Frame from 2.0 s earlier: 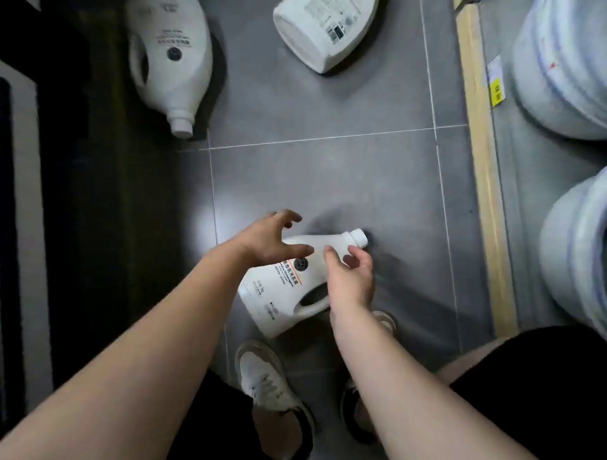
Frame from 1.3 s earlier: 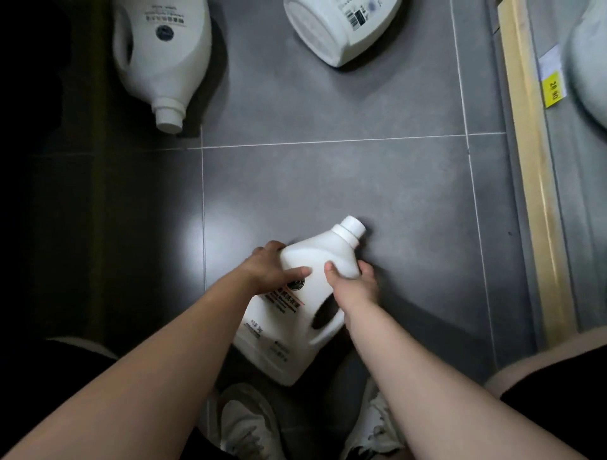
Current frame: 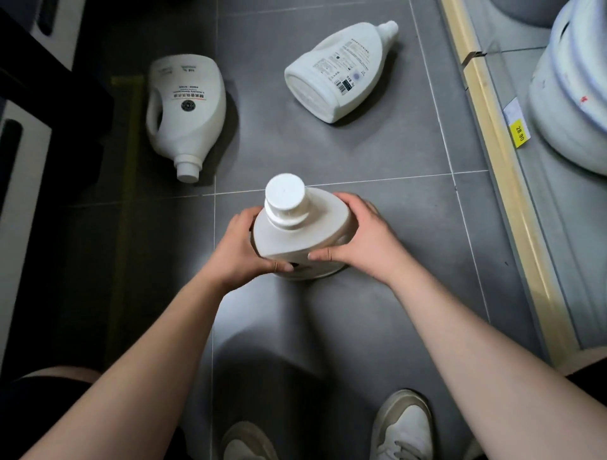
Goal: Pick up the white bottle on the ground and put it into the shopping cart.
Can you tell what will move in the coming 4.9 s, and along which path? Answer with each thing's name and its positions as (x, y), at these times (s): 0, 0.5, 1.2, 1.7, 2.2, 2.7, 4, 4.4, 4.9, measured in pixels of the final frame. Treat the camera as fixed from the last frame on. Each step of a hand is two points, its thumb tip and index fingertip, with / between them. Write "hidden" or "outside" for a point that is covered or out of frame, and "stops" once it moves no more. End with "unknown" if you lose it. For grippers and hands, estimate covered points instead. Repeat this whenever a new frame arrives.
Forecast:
white laundry detergent bottle: (301, 230) (268, 213) hidden hidden hidden hidden hidden hidden hidden
left hand: (297, 270)/(277, 210) (266, 272)/(243, 215) unknown
right hand: (312, 259)/(328, 199) (280, 261)/(287, 182) unknown

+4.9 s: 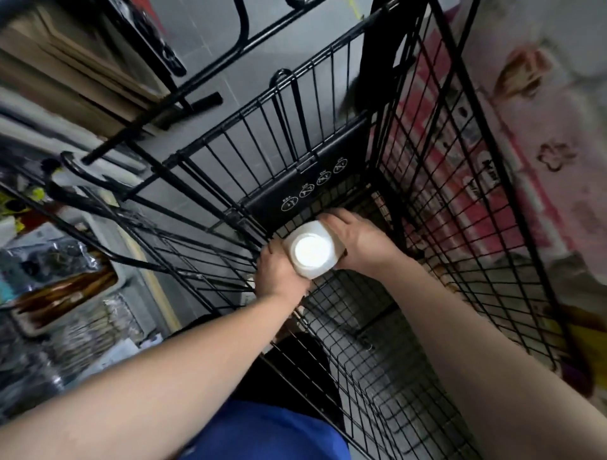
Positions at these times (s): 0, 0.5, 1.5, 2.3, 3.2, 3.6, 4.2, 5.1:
left hand: (312, 284)/(282, 249) (334, 262)/(338, 182) unknown
right hand: (331, 262)/(323, 217) (339, 266)/(360, 211) unknown

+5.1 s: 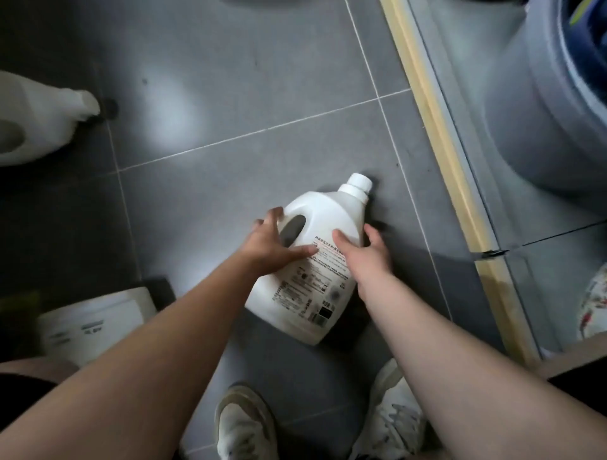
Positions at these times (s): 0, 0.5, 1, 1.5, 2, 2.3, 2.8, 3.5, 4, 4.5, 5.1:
white laundry detergent bottle: (309, 266) (307, 286) (298, 246) (280, 195) (275, 220) (252, 223) hidden hidden hidden hidden hidden
left hand: (316, 250)/(283, 210) (302, 246)/(267, 246) (290, 218)/(257, 200) (267, 218)/(244, 147) (267, 264)/(245, 190) (244, 291)/(208, 182) unknown
right hand: (330, 230)/(361, 223) (300, 243)/(328, 249) (305, 215)/(325, 213) (292, 229)/(319, 157) (292, 264)/(304, 186) (281, 287)/(289, 173) unknown

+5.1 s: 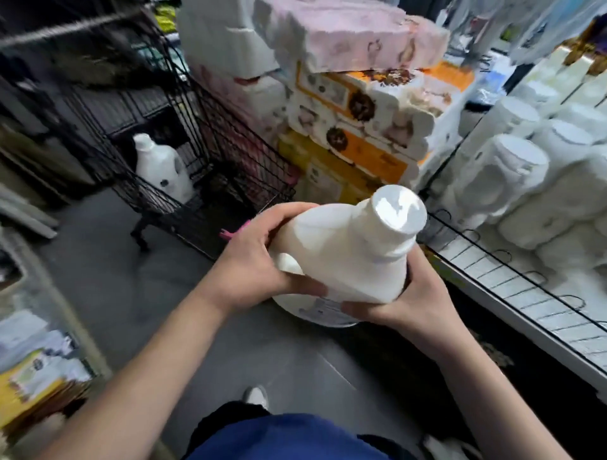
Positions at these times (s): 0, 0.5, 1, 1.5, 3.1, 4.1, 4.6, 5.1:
white laundry detergent bottle: (341, 259) (220, 152) (185, 99) (155, 85) (192, 137) (190, 140) (180, 136) (165, 110)
left hand: (329, 290)/(321, 207) (216, 167)/(196, 115) (187, 122)/(160, 82) (150, 99)/(136, 73) (191, 143)/(177, 133) (179, 152)/(170, 132) (172, 147)/(161, 127) (167, 113)/(158, 93)
right hand: (347, 312)/(371, 240) (234, 192)/(243, 140) (202, 125)/(197, 83) (162, 104)/(169, 76) (200, 143)/(193, 132) (202, 144)/(190, 131) (197, 140)/(186, 125) (175, 111)/(176, 92)

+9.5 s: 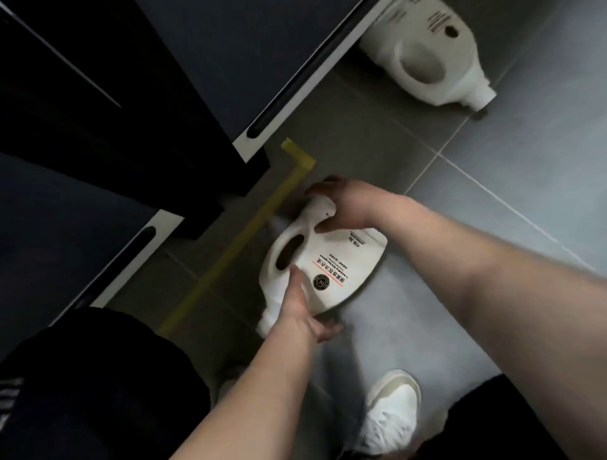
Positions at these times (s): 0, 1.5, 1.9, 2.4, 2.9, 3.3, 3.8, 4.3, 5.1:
white laundry detergent bottle: (321, 261) (322, 289) (332, 232) (338, 237) (337, 246) (359, 254) hidden hidden hidden
left hand: (308, 253)/(325, 291) (313, 252)/(293, 256) (324, 218)/(301, 200) (319, 267)/(310, 201) (318, 285)/(314, 218) (344, 321)/(331, 225) unknown
right hand: (314, 231)/(305, 193) (326, 261)/(349, 260) (347, 227)/(376, 211) (346, 272)/(369, 215) (347, 292)/(359, 226) (378, 333)/(391, 231) unknown

